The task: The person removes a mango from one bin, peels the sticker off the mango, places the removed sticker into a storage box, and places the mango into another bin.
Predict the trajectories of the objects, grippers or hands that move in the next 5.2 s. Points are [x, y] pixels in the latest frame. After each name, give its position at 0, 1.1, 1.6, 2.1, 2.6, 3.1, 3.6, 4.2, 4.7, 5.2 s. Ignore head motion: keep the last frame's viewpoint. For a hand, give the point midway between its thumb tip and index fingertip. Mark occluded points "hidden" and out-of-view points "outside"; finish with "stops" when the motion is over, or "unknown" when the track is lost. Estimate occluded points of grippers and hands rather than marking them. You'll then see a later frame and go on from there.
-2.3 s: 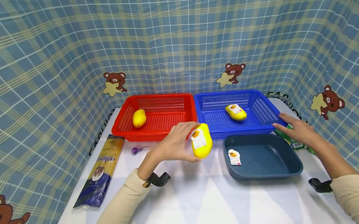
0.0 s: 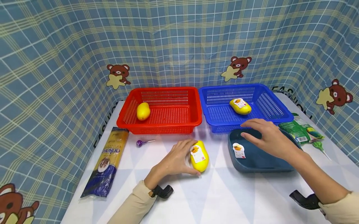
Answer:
white mango label sticker: [197, 154] [197, 153] [196, 151] [215, 131] [248, 137] [248, 145] [251, 148] stops
right hand: [240, 132] [203, 159] [201, 154] [222, 135] [252, 142] [254, 148] [258, 152] [257, 145] [234, 141] [206, 152]

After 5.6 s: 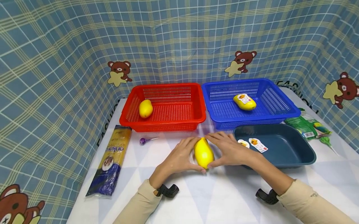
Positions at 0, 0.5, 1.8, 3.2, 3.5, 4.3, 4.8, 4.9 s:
yellow mango: [204, 153] [204, 153] [203, 153] [202, 153] [202, 153] [202, 148] [199, 142] [199, 141]
left hand: [201, 155] [201, 155] [179, 128] [131, 117] [127, 117] stops
right hand: [205, 152] [203, 153] [201, 153] [201, 154] [201, 154] [201, 149] [198, 143] [198, 141]

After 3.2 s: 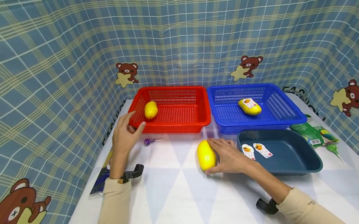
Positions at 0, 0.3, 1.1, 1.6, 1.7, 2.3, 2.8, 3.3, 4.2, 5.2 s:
yellow mango: [206, 156] [206, 155] [206, 151] [204, 145] [204, 143] [201, 131] [195, 121] [186, 110] [176, 99] [166, 98]
right hand: [205, 156] [205, 156] [205, 151] [203, 145] [203, 144] [201, 132] [195, 121] [185, 111] [174, 101] [163, 99]

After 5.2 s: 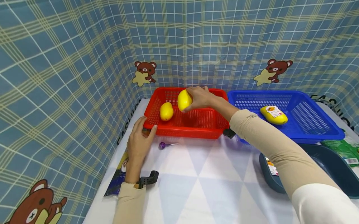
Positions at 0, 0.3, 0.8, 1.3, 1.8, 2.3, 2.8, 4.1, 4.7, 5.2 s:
yellow mango: [185, 101] [185, 96] [178, 102] [179, 110] stops
right hand: [182, 101] [182, 97] [176, 101] [177, 109] [177, 110] [179, 112] [179, 106] [237, 113] [268, 122] [292, 126]

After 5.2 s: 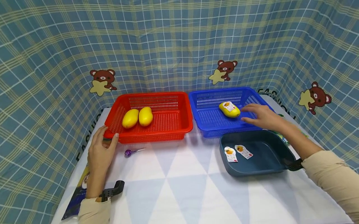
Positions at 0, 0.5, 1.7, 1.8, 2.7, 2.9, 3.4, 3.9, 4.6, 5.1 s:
yellow mango: [229, 110] [229, 110] [229, 110] [229, 110] [229, 110] [229, 110] [229, 110] [232, 112] [234, 109] [232, 99]
white mango label sticker: [229, 106] [229, 106] [229, 106] [229, 106] [229, 106] [229, 106] [229, 106] [231, 108] [234, 104] [230, 95]
left hand: [109, 131] [110, 131] [141, 111] [159, 106] [224, 89] [225, 93] [227, 105] [229, 109] [233, 105] [231, 98]
right hand: [240, 116] [257, 115] [269, 118] stops

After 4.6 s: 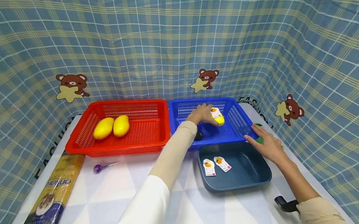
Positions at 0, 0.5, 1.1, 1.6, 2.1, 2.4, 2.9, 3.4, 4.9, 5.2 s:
yellow mango: [216, 117] [213, 110] [193, 124] [178, 143] [168, 167] [163, 176] [161, 183] stops
white mango label sticker: [215, 113] [212, 105] [190, 120] [174, 139] [163, 164] [159, 173] [158, 178] [157, 180] [156, 178] [192, 160]
left hand: [214, 114] [212, 108] [192, 122] [176, 140] [166, 164] [161, 173] [159, 180] stops

